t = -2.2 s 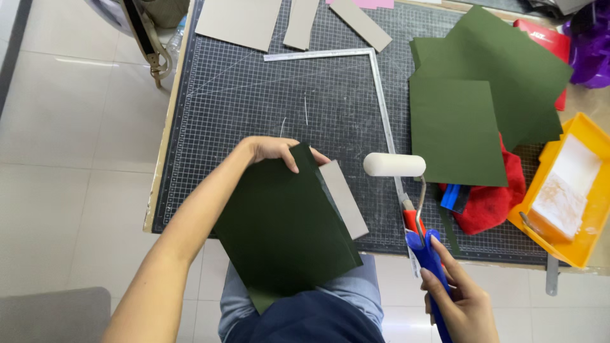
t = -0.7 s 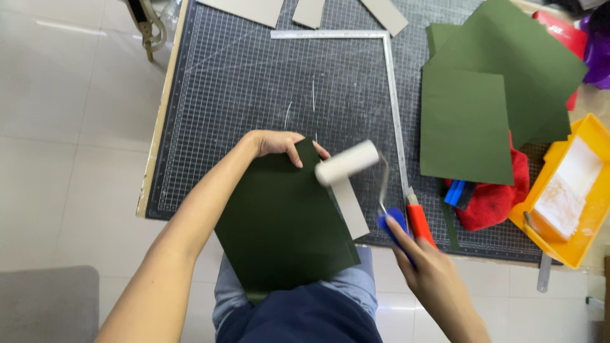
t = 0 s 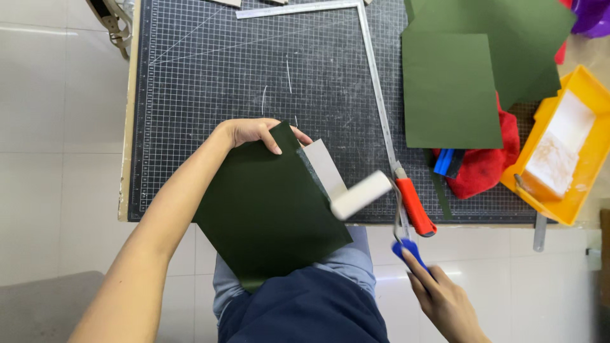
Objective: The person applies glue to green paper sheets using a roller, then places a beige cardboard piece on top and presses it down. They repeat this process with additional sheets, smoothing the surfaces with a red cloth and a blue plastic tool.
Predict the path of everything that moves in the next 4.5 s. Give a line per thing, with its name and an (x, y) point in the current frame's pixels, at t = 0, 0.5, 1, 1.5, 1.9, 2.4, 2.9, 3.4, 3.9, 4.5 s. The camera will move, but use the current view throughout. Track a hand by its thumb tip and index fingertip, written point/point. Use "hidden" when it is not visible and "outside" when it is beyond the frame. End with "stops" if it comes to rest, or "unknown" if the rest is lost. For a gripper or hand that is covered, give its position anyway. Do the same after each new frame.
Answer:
glue roller with blue handle: (396, 232) (386, 220) (389, 216) (424, 217) (393, 191) (370, 190) (335, 155) (330, 146) (338, 157) (336, 152)
green-covered board with beige cardboard tab: (273, 205) (274, 201) (276, 201) (267, 182) (264, 193) (260, 188) stops
left hand: (275, 154)/(309, 143) (273, 151)/(306, 141) (271, 151)/(306, 138) (262, 117)/(277, 84) (282, 157)/(269, 126) (280, 151)/(267, 121) stops
right hand: (408, 274)/(404, 246) (400, 269)/(399, 241) (396, 264)/(401, 239) (426, 293)/(429, 230) (400, 252)/(413, 203) (397, 244)/(385, 202) (363, 203)/(345, 164) (361, 193)/(341, 155) (369, 203)/(348, 160) (365, 198)/(348, 157)

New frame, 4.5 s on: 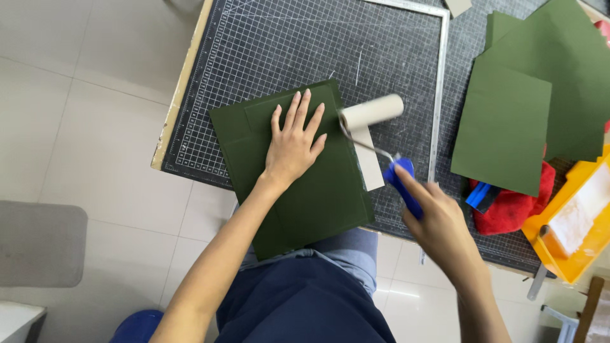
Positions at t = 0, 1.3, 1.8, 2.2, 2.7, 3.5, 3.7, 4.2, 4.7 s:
glue roller with blue handle: (389, 155) (406, 211) (410, 225) (408, 218) (413, 230) (427, 233) (481, 233) (397, 176) (403, 207)
right hand: (404, 208)/(400, 164) (425, 273)/(422, 230) (421, 277)/(417, 231) (422, 275)/(415, 225) (425, 285)/(419, 237) (447, 297)/(444, 248) (464, 291)/(468, 256) (395, 218)/(404, 188) (406, 257)/(413, 229)

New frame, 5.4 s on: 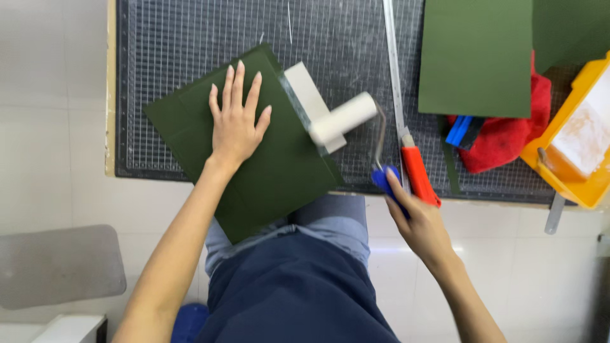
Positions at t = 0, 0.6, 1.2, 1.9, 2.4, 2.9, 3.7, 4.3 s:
glue roller with blue handle: (377, 159) (381, 152) (395, 169) (399, 171) (378, 135) (367, 121) (349, 115) (386, 171)
right hand: (390, 207)/(392, 175) (393, 204)/(394, 173) (399, 206)/(403, 174) (404, 211)/(407, 178) (388, 181)/(390, 146) (376, 162)/(375, 121) (357, 159)/(355, 121) (398, 219)/(396, 182)

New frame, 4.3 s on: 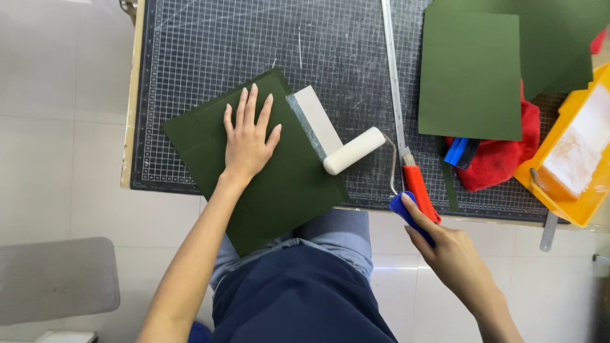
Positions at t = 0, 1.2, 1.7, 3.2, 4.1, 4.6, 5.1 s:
glue roller with blue handle: (393, 185) (402, 191) (591, 190) (566, 200) stops
green-covered board with beige cardboard tab: (257, 160) (253, 160) (258, 162) (225, 145) (226, 136) stops
green paper sheet: (470, 75) (470, 75) (470, 75) (457, 69) (454, 135) (445, 175) (416, 208)
left hand: (280, 127)/(269, 96) (277, 126)/(267, 96) (293, 225)/(320, 196) (270, 228)/(281, 212) (371, 216)/(358, 174) (362, 249)/(365, 195) (336, 254)/(354, 215)
right hand: (406, 231)/(404, 195) (416, 237)/(419, 202) (581, 198)/(600, 186) (460, 70)/(508, 63) (471, 181)/(474, 156) (462, 246)/(460, 222) (491, 186)/(567, 174)

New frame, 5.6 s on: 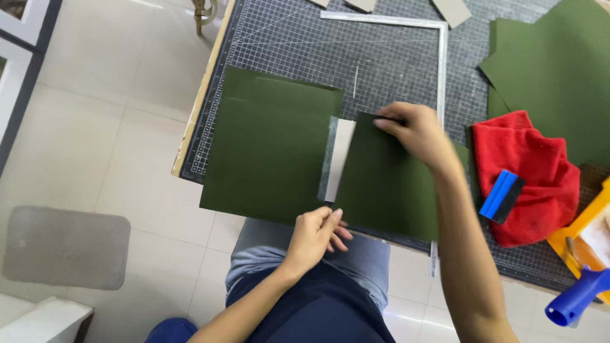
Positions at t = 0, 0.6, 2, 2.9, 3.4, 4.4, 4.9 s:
green paper sheet: (398, 179) (390, 166) (395, 165) (385, 165) (388, 166) (397, 165) (393, 174)
left hand: (339, 210)/(343, 226) (325, 199)/(330, 210) (326, 200)/(332, 210) (325, 199)/(331, 208) (324, 200)/(331, 209) (327, 197)/(329, 214) (350, 248)/(339, 198)
right hand: (379, 123)/(381, 114) (350, 113)/(354, 112) (342, 113)/(356, 116) (342, 114)/(355, 118) (342, 115)/(355, 118) (335, 168)/(346, 132) (392, 148)/(394, 128)

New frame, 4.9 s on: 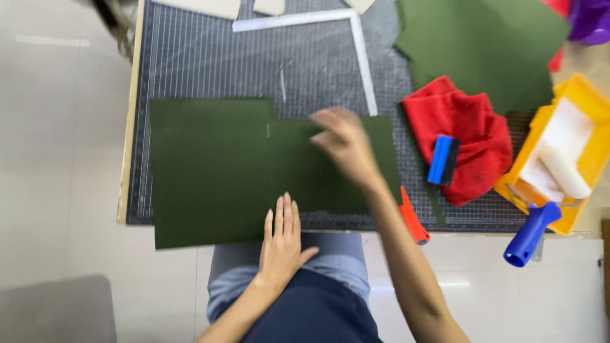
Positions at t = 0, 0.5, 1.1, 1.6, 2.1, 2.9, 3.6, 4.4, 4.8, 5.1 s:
red cloth: (461, 140) (489, 107) (367, 70) (324, 128) (325, 138) (341, 107) (335, 113) (344, 162) (348, 152) (487, 121)
blue plastic squeegee: (443, 160) (466, 114) (407, 41) (397, 48) stops
left hand: (316, 250)/(292, 204) (293, 235)/(294, 209) (289, 234)/(294, 210) (288, 233)/(296, 211) (289, 232)/(297, 214) (288, 234)/(297, 213) (286, 234)/(295, 213) (287, 238)/(295, 222) (282, 247)/(292, 235) (259, 246)/(263, 215)
right hand: (330, 142)/(327, 122) (511, 70)/(522, 63) (356, 98)/(358, 91) (282, 188)/(270, 177) (289, 213)/(268, 204) (291, 139)/(269, 133) (284, 148)/(263, 129) (289, 216)/(272, 198) (356, 203)/(333, 190) (555, 100)/(548, 76)

